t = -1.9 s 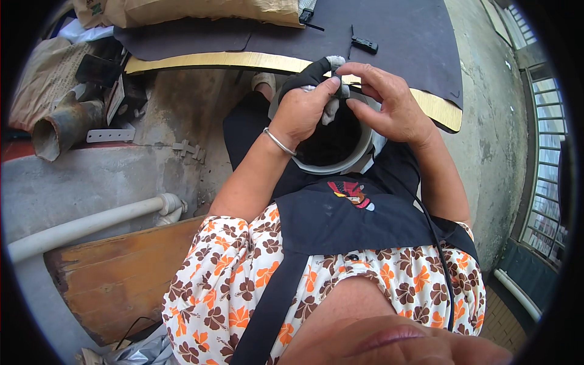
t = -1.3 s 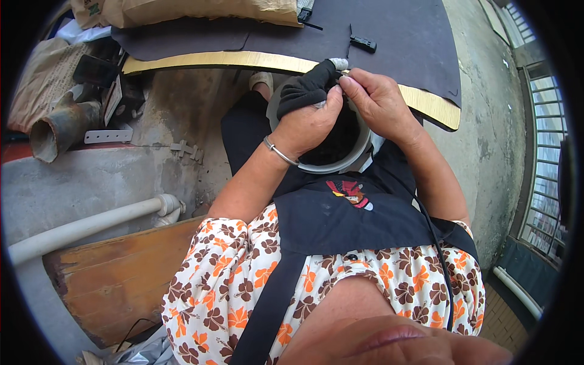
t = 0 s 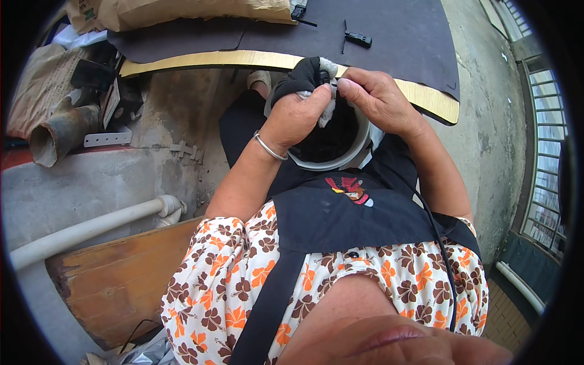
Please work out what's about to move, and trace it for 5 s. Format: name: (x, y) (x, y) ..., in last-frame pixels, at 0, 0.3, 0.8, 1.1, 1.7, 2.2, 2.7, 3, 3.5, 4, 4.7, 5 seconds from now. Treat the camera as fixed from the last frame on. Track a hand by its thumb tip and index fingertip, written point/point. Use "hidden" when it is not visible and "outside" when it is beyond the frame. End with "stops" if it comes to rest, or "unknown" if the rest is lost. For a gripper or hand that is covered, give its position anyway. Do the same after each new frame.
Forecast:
small trimming knife: (336, 79) (330, 78) (369, 43) (344, 82) (342, 70) (337, 76) (352, 83) (346, 79) (341, 79) (327, 67) (343, 83) (348, 68)
black plastic buckle: (358, 39) (358, 39) (355, 40) (326, 80) (330, 76) (330, 83) (323, 76) (325, 78) (326, 81) (316, 80) hidden hidden
black plastic buckle: (298, 12) (298, 12) (298, 12) (298, 12) (298, 12) (298, 12) (298, 12) (298, 12) (298, 12) (298, 12) (319, 65) (332, 69)
left hand: (331, 90)/(340, 83) (333, 90)/(331, 78) (311, 72)/(313, 62) (318, 63)/(337, 73) (337, 89)/(340, 72) (334, 91)/(336, 70) (325, 81)/(329, 70) (330, 88)/(339, 79) (332, 94)/(339, 81) (327, 89)/(326, 77) (309, 58)/(324, 54) (331, 78)/(336, 61)
right hand: (338, 85)/(344, 92) (329, 86)/(336, 98) (361, 47)/(364, 34) (351, 84)/(333, 67) (339, 76)/(344, 80) (335, 81)/(339, 89) (345, 90)/(339, 81) (340, 96)/(344, 88) (339, 87)/(345, 96) (327, 72)/(336, 80) (338, 86)/(340, 83) (338, 81)/(350, 78)

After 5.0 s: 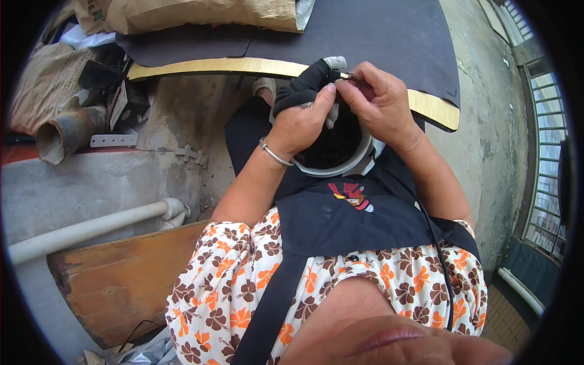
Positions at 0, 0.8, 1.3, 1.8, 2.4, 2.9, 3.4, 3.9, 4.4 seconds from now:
small trimming knife: (349, 76) (338, 81) (358, 96) (343, 86) (381, 68) (396, 68) (399, 97) stops
black plastic buckle: (334, 78) (331, 88) (312, 77) (330, 89) hidden hidden hidden hidden hidden
left hand: (333, 86)/(338, 69) (333, 95)/(334, 73) (324, 85)/(325, 69) (334, 94)/(340, 89) (322, 92)/(318, 72) outside outside outside outside
right hand: (340, 89)/(352, 86) (333, 89)/(336, 99) (351, 102)/(349, 97) (342, 95)/(350, 102) (380, 69)/(388, 83) (400, 72)/(406, 79) (403, 100)/(406, 98) stops

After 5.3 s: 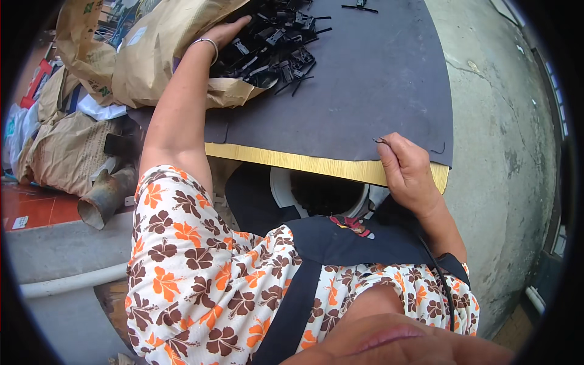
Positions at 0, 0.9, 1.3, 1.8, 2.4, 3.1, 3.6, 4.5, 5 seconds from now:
small trimming knife: (380, 141) outside (369, 8) (386, 15) (383, 15) (386, 21) (375, 59) (299, 141) (288, 236)
pile of black plastic buckles: (272, 44) (283, 42) (308, 55) (313, 56) (308, 49) (325, 49) (312, 54) (297, 108) (297, 108)
black plastic buckle: hidden hidden hidden hidden hidden hidden hidden (305, 140) (275, 220)
left hand: (256, 13)/(240, 18) (262, 13)/(250, 14) (316, 15)/(298, 17) outside outside outside outside/(293, 3) (279, 201)/(286, 175) (267, 212)/(290, 209)
right hand: (385, 145)/(389, 149) outside/(351, 4) (362, 9)/(361, 16) (384, 16)/(382, 25) (381, 18)/(381, 28) (385, 22)/(380, 33) (373, 70)/(371, 71) (292, 150)/(295, 150) (290, 234)/(273, 234)

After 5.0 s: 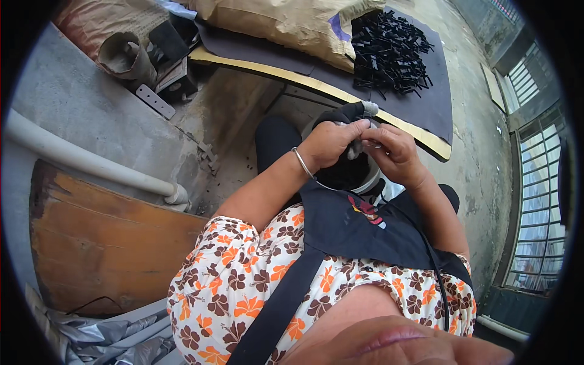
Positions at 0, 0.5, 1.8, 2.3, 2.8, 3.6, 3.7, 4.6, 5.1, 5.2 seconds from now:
small trimming knife: (372, 144) (384, 106) (386, 120) (377, 114) (369, 115) (390, 104) (387, 101) (385, 108) stops
black plastic buckle: (363, 130) (366, 109) (362, 109) (369, 115) (364, 117) hidden hidden hidden hidden hidden
black plastic buckle: hidden (364, 84) (364, 84) (364, 84) (364, 84) (349, 89) (358, 95) (366, 111) (384, 117) (382, 118)
left hand: (363, 119)/(374, 128) (370, 120)/(372, 106) (367, 117)/(368, 101) (373, 123)/(375, 113) (370, 124)/(372, 122) (342, 96)/(343, 86) (347, 100)/(351, 91) (362, 105)/(360, 97) (381, 128)/(383, 115) (381, 128)/(382, 114)
right hand: (368, 147)/(364, 137) (382, 111)/(384, 118) (380, 122)/(378, 119) (380, 117)/(377, 127) (371, 119)/(372, 128) (386, 107)/(385, 111) (383, 104)/(380, 105) (380, 107)/(378, 111) (378, 111)/(383, 114) (378, 112)/(381, 117)

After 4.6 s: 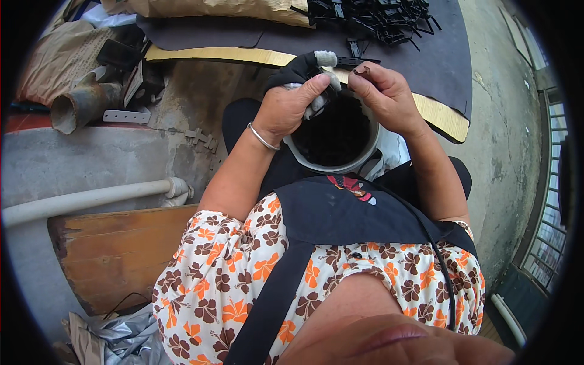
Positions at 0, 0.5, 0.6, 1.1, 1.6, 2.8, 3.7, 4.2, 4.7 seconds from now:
small trimming knife: (362, 72) (369, 70) (366, 75) (355, 83) (357, 98) (350, 87) (368, 79) (370, 84) (370, 89)
black plastic buckle: (327, 84) (350, 95) (348, 95) (350, 87) (337, 80) (340, 87) hidden hidden hidden
black plastic buckle: (348, 63) (348, 63) (348, 63) (348, 63) (348, 63) (348, 63) (348, 63) (346, 62) (353, 91)
left hand: (327, 73)/(328, 58) (354, 104)/(360, 82) (356, 103)/(360, 81) (350, 96)/(355, 78) (342, 89)/(344, 70) (343, 99)/(350, 90) (339, 105)/(336, 89) (343, 70)/(338, 52) (356, 97)/(360, 84)
right hand: (354, 72)/(354, 76) (349, 80)/(360, 81) (350, 80)/(358, 85) (351, 90)/(351, 100) (355, 98)/(352, 98) (351, 91)/(355, 103) (356, 86)/(370, 90) (362, 86)/(370, 89) (358, 96)/(366, 94)

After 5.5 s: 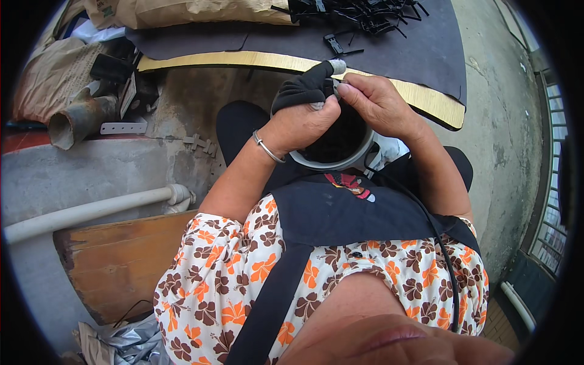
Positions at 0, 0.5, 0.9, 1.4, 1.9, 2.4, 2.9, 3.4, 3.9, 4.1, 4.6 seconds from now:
small trimming knife: (339, 80) (340, 81) (354, 95) (344, 79) (342, 77) (351, 73) (356, 65) (345, 72) hidden hidden hidden
black plastic buckle: (330, 85) (335, 87) (311, 71) (329, 82) (326, 94) hidden hidden hidden hidden hidden hidden
black plastic buckle: (332, 44) (332, 44) (332, 44) (332, 44) (332, 44) (310, 63) (343, 81) (338, 78) (311, 64) (328, 71) hidden
left hand: (335, 97)/(339, 69) (338, 98)/(344, 70) (321, 81)/(327, 58) (335, 92)/(342, 81) (330, 99)/(327, 88) (303, 60)/(318, 54) (346, 90)/(354, 74) (341, 86)/(346, 68) (318, 72)/(323, 55) (333, 82)/(336, 66) (344, 90)/(347, 85)
right hand: (341, 87)/(347, 97) (337, 88)/(341, 96) (347, 104)/(342, 98) (343, 88)/(347, 96) (342, 80)/(348, 85) (341, 75)/(339, 70) (343, 76)/(352, 79) (342, 80)/(347, 92) (352, 92)/(352, 91) (347, 84)/(350, 83) (341, 80)/(348, 92)

